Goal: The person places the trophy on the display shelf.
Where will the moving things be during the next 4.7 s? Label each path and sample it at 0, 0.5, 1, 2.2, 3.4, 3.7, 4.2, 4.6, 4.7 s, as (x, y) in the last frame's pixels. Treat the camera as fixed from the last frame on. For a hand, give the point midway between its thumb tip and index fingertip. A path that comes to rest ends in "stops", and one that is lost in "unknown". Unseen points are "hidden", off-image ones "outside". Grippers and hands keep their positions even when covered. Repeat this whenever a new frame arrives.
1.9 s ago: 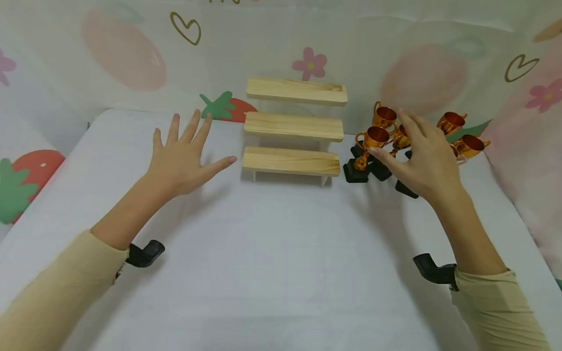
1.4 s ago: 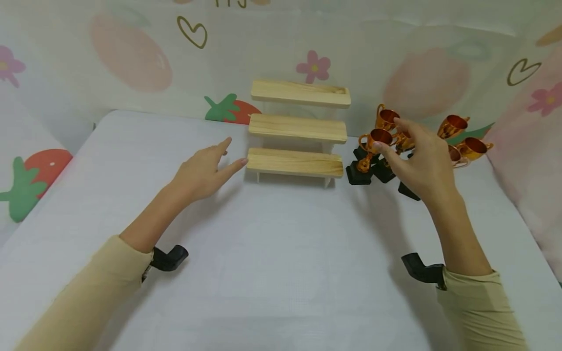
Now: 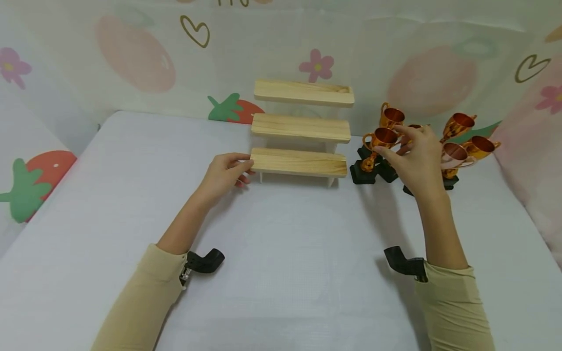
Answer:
gold trophy with black base: (375, 154) (374, 155) (371, 154) (373, 147) (368, 126) (367, 122) (361, 109) (352, 97) (349, 92)
right hand: (374, 141) (373, 143) (372, 141) (374, 133) (367, 108) (366, 101) (362, 87) (354, 74) (352, 70)

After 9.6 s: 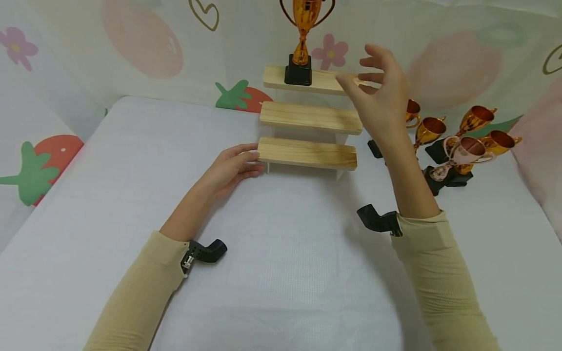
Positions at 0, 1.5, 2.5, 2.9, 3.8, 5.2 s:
gold trophy with black base: (401, 119) (401, 119) (401, 119) (392, 126) (383, 125) (379, 126)
right hand: (343, 69) (378, 95) (391, 99) (388, 101) (379, 107) (377, 105)

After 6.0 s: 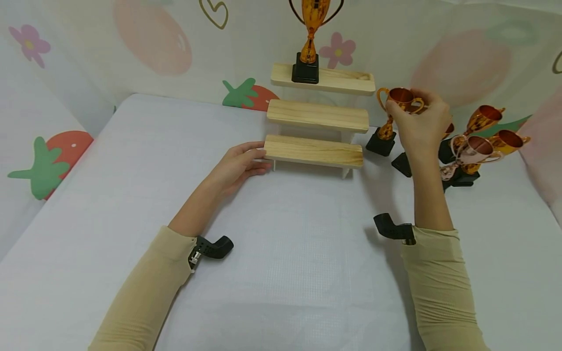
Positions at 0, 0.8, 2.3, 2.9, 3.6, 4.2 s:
gold trophy with black base: (391, 120) (397, 112) (403, 92) (398, 77) (387, 60) (375, 47)
right hand: (387, 99) (397, 94) (409, 71) (405, 53) (393, 35) (379, 16)

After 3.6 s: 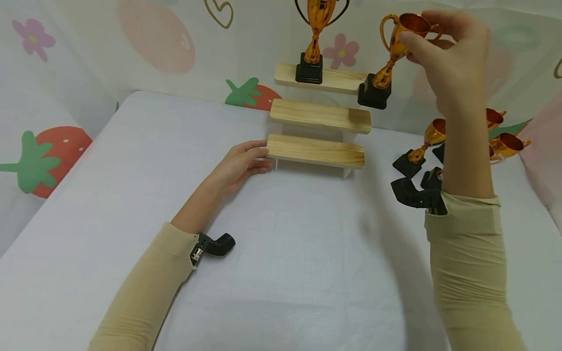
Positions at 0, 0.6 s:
gold trophy with black base: (392, 61) (379, 49)
right hand: (397, 37) (383, 18)

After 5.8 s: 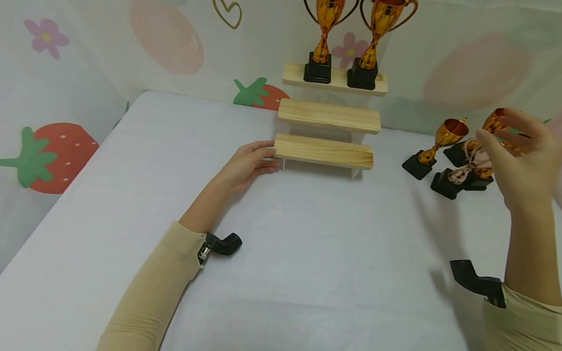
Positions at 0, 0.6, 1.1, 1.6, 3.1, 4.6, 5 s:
rose-gold trophy with black base: (468, 169) (468, 169) (468, 169) (469, 167) (465, 164) (429, 160) (429, 153)
right hand: (476, 123) (495, 127) (487, 136) (470, 147) (460, 144) (428, 144) (428, 136)

